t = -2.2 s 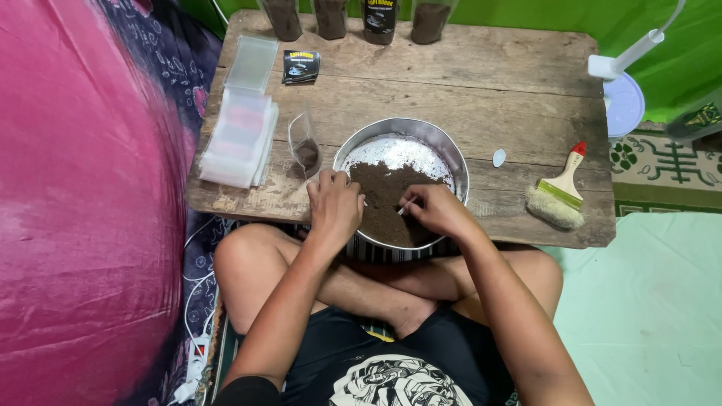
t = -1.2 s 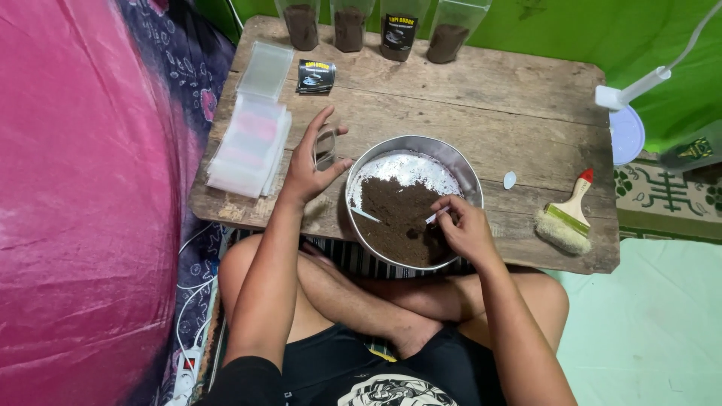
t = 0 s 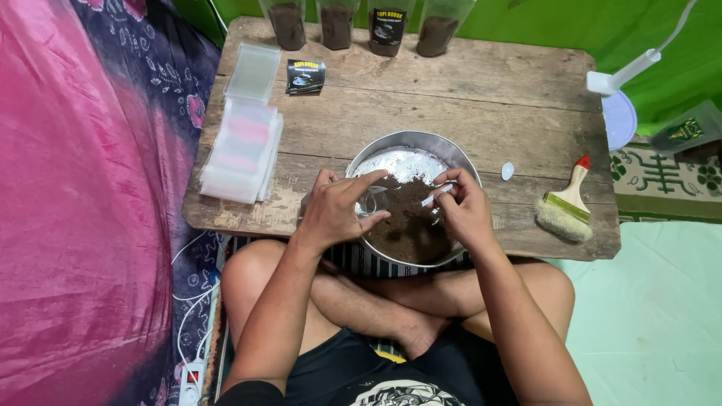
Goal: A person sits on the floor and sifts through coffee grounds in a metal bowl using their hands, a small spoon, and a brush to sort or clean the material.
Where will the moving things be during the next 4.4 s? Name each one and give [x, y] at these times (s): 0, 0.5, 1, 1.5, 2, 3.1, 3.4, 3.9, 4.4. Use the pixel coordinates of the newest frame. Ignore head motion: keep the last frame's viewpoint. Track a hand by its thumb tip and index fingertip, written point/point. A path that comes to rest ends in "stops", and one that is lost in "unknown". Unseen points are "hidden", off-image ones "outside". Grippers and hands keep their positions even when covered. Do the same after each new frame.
open clear pouch with a little coffee: [370, 202] [363, 205] [308, 167] [308, 176] stops
small white plastic spoon: [431, 200] [373, 200] [438, 196] [432, 213] stops
broken white spoon handle: [366, 216] [366, 216] [366, 216] [366, 216] [371, 220] [390, 203] [387, 201] [376, 213] [390, 219]
left hand: [387, 213]/[388, 170] [381, 212]/[382, 164] [336, 174]/[297, 124] [368, 201]/[372, 189] [365, 205]/[362, 205] [378, 207]/[387, 195] [374, 199]/[385, 195] [374, 208]/[381, 203] [384, 217]/[387, 208]
right hand: [440, 197]/[435, 182] [387, 193]/[371, 181] [448, 201]/[442, 193] [436, 211]/[440, 213] [435, 213]/[432, 208] stops

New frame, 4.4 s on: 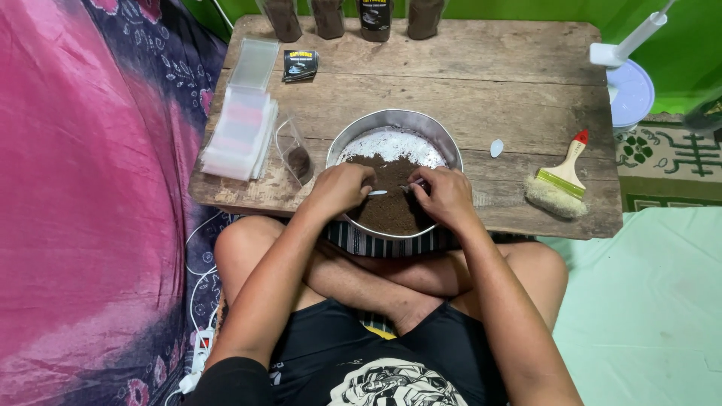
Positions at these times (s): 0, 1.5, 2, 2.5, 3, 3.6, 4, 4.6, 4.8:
small white plastic spoon: [413, 185] hidden hidden [393, 221] [389, 219] [381, 222] [394, 207] [407, 198] [411, 197]
broken white spoon handle: [375, 193] [352, 197] [366, 211] [373, 208] hidden hidden hidden hidden hidden
left hand: [367, 190]/[372, 182] [356, 200]/[358, 192] [367, 218]/[363, 219] [378, 214]/[375, 211] [380, 216]/[374, 218] [371, 209]/[369, 210] [370, 204]/[363, 206] [364, 183]/[361, 184] [376, 197]/[375, 197]
right hand: [413, 188]/[414, 181] [415, 199]/[417, 197] [405, 213]/[412, 216] [393, 213]/[396, 219] [396, 215]/[399, 217] [383, 215]/[387, 216] [397, 204]/[403, 206] [401, 202]/[405, 202] [409, 192]/[409, 192]

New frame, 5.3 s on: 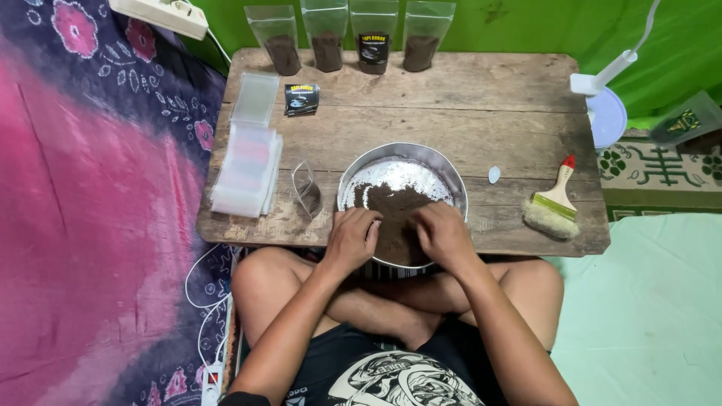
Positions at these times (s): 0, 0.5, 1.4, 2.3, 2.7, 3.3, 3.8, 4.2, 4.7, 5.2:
small white plastic spoon: [435, 228] [443, 227] [425, 202] [433, 218] [424, 216] [426, 219] [406, 239] [410, 160] [405, 240] [411, 243]
broken white spoon handle: [375, 223] [364, 222] [356, 207] hidden hidden hidden hidden hidden hidden hidden
left hand: [378, 221]/[382, 219] [364, 225]/[369, 222] [365, 204]/[367, 208] [366, 216]/[365, 215] [374, 208]/[373, 209] [373, 229]/[375, 229] [388, 238]/[384, 241] [389, 162]/[387, 162] [381, 228]/[373, 224] [369, 233]/[369, 232]
right hand: [419, 225]/[415, 221] [446, 233]/[442, 233] [429, 202]/[422, 201] [433, 220]/[429, 216] [426, 215]/[424, 214] [432, 227]/[429, 221] [413, 236]/[414, 236] [412, 160]/[421, 163] [411, 236]/[410, 238] [414, 237]/[413, 240]

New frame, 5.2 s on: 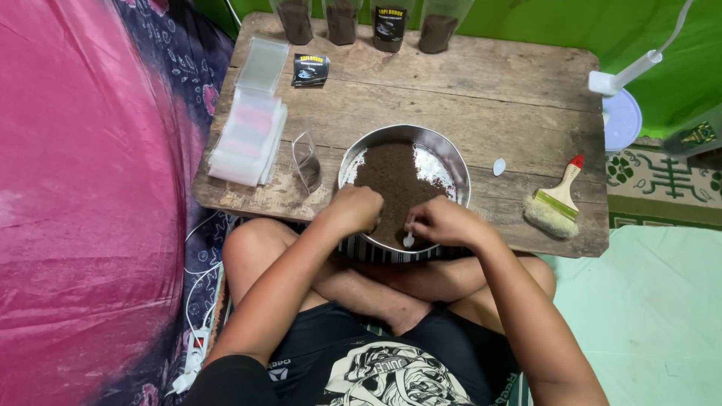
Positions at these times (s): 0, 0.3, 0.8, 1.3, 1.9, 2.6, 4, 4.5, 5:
small white plastic spoon: [410, 235] [420, 164] [415, 224] [409, 163] [441, 210] [407, 232] [396, 182] [367, 193] [375, 210]
broken white spoon handle: hidden [364, 159] hidden hidden [369, 194] [370, 196] [347, 193] stops
left hand: [367, 220]/[367, 219] [369, 179]/[368, 186] [374, 201]/[367, 200] [360, 165]/[362, 166] [369, 193]/[364, 196] [370, 197]/[369, 197] [344, 192]/[350, 192] stops
right hand: [412, 228]/[412, 231] [422, 178]/[422, 175] [418, 215]/[420, 216] [414, 160]/[413, 159] [444, 214]/[443, 212] [411, 224]/[413, 225] [402, 181]/[401, 180] [369, 194]/[371, 194] [387, 203]/[385, 205]

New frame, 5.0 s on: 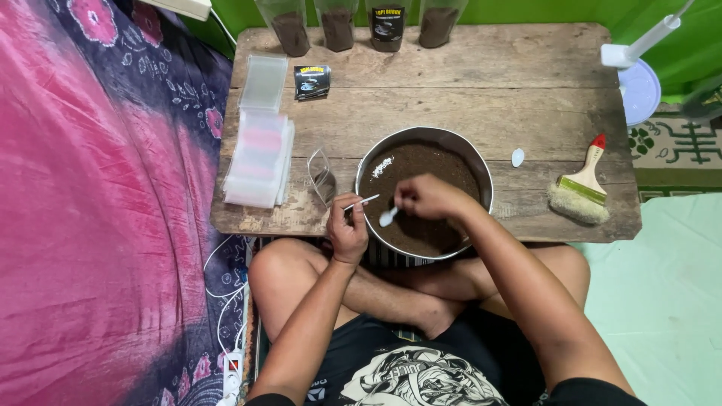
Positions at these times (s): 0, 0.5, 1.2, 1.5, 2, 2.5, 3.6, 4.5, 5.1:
small white plastic spoon: [391, 214] [396, 165] [401, 204] [458, 212] [467, 180] [438, 178] [456, 181] [435, 232] [438, 211]
broken white spoon handle: [361, 202] [363, 203] [364, 202] [366, 202] [370, 200] [411, 183] hidden hidden hidden
left hand: [356, 201]/[361, 201] [358, 202]/[362, 201] [359, 201]/[363, 199] [360, 202]/[365, 200] [367, 199]/[371, 197] [414, 181]/[408, 184] [403, 197]/[396, 196] [405, 229]/[397, 229] [386, 197]/[376, 198]
right hand: [403, 205]/[402, 208] [405, 166]/[404, 166] [415, 197]/[415, 199] [467, 200]/[471, 202] [477, 171]/[473, 171] [439, 195]/[444, 193] [460, 182]/[464, 183] [438, 226]/[442, 228] [435, 198]/[439, 202]

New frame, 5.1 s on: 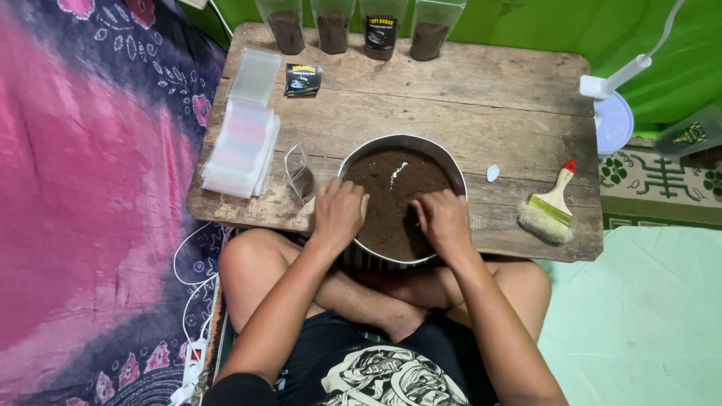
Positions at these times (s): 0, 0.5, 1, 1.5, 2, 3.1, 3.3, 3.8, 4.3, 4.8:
small white plastic spoon: [415, 215] [419, 200] [413, 200] [406, 199] hidden [427, 249] stops
broken white spoon handle: hidden [365, 191] [361, 186] [381, 192] [389, 190] [426, 193] [430, 193] [443, 200] [441, 198] [433, 198]
paintbrush with red-tipped handle: [551, 206] [551, 206] [551, 206] [551, 206] [551, 206] [555, 198] [549, 201] [489, 213] [498, 222] [495, 219]
left hand: [368, 198]/[359, 199] [366, 190]/[361, 191] [362, 188]/[358, 190] [377, 189]/[375, 192] [384, 185]/[382, 194] [410, 199]/[423, 186] [413, 197]/[418, 188] [425, 199]/[433, 189] [419, 194]/[428, 188] [420, 197]/[433, 195]
right hand: [415, 203]/[418, 207] [423, 206]/[421, 203] [381, 205]/[378, 205] [406, 200]/[398, 193] [411, 217]/[402, 212] [541, 194]/[581, 179] [533, 196]/[567, 177] [473, 215]/[473, 202] [479, 219]/[478, 205] [476, 216]/[478, 219]

